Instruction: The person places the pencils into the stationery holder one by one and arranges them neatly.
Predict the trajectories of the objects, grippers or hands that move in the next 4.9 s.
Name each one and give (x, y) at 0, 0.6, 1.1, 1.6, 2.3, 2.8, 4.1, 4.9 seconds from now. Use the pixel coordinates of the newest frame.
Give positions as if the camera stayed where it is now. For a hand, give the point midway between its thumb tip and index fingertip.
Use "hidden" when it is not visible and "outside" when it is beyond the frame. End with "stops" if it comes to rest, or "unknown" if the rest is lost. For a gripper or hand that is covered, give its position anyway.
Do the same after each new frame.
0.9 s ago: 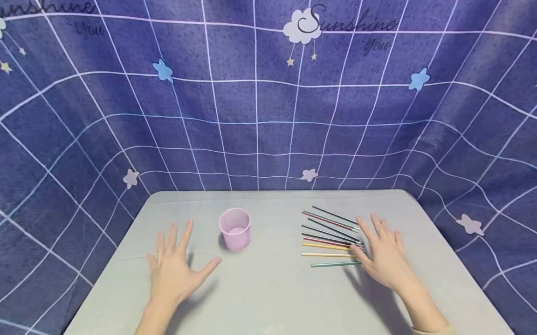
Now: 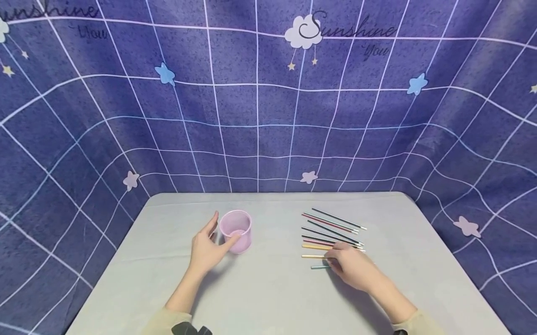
teal green pencil: (332, 266) (330, 265) (322, 235) (301, 206) (249, 196) (236, 215) (226, 215) (226, 216)
right hand: (322, 261) (323, 265) (312, 233) (291, 201) (244, 190) (228, 205) (218, 209) (253, 190)

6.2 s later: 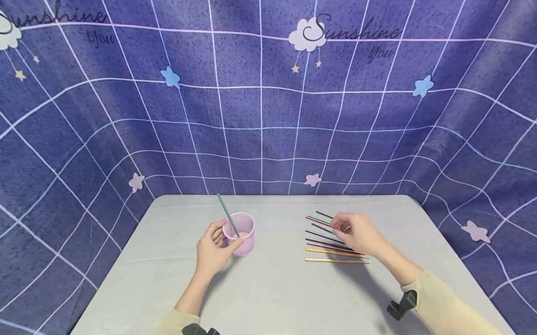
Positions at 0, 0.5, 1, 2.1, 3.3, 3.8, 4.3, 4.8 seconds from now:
yellow pencil: (337, 261) (337, 261) (335, 261) (336, 254) (310, 211) (290, 204) (281, 195) (264, 192)
right hand: (326, 229) (330, 245) (329, 257) (330, 249) (306, 213) (286, 206) (276, 199) (259, 193)

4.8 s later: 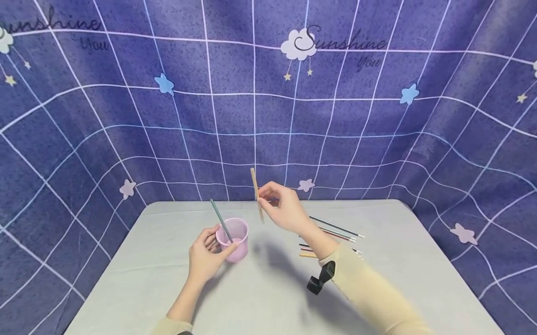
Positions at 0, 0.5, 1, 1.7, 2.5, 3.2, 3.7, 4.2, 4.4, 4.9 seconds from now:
yellow pencil: (258, 196) (241, 194) (234, 199) (228, 212) (226, 221) stops
right hand: (253, 198) (235, 197) (229, 199) (223, 212) (222, 221) (224, 220) (239, 197) (254, 190) (263, 190) (280, 194)

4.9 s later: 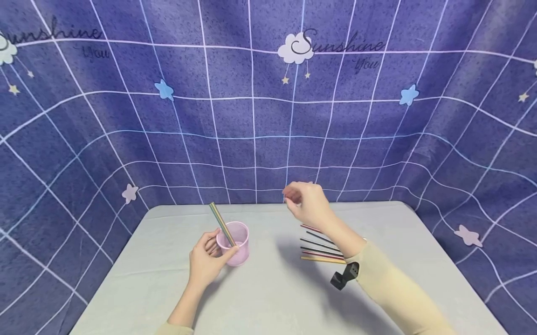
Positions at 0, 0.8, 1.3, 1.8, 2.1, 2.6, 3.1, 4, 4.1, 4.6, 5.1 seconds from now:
orange-yellow pencil: (331, 261) (331, 261) (331, 261) (331, 261) (331, 261) (324, 260) (324, 256) (290, 206) (286, 203) (258, 195) (243, 203)
right hand: (279, 197) (316, 216) (326, 229) (328, 243) (326, 253) (322, 261) (319, 254) (286, 206) (282, 203) (254, 194) (240, 200)

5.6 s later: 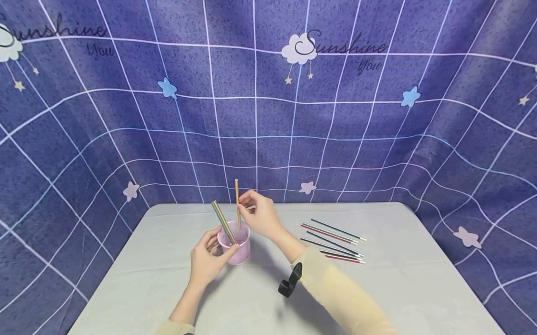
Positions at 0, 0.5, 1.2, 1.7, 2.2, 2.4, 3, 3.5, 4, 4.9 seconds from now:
orange-yellow pencil: (238, 207) (233, 222) (228, 223) stops
right hand: (233, 205) (227, 219) (224, 221) (225, 220) (254, 207) (265, 206) (285, 211) (308, 221) (323, 237) (322, 256)

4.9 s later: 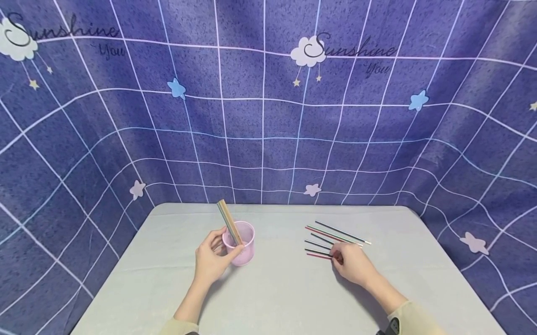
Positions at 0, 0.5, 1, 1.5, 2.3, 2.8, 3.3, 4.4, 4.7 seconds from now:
red pencil: (334, 259) (333, 259) (331, 248) (319, 225) (270, 196) (245, 206) (243, 219) (235, 223) (235, 223)
right hand: (326, 258) (325, 259) (323, 246) (307, 223) (262, 194) (240, 202) (237, 214) (232, 218) (246, 215)

